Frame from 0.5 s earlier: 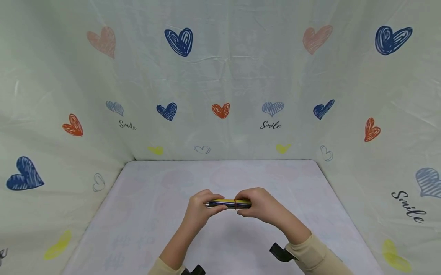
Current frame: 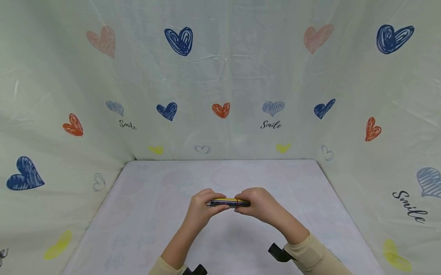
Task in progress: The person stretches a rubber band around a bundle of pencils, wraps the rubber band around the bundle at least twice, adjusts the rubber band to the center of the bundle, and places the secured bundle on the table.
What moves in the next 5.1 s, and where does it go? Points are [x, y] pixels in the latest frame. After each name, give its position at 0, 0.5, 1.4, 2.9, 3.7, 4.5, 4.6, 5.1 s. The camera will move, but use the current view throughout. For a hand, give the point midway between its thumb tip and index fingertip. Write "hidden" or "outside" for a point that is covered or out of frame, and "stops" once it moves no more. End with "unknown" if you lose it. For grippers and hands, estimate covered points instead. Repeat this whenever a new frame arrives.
left hand: [226, 206] [227, 208] [212, 199] [210, 196] [211, 199] stops
right hand: [233, 211] [232, 212] [244, 204] [243, 196] [245, 199] stops

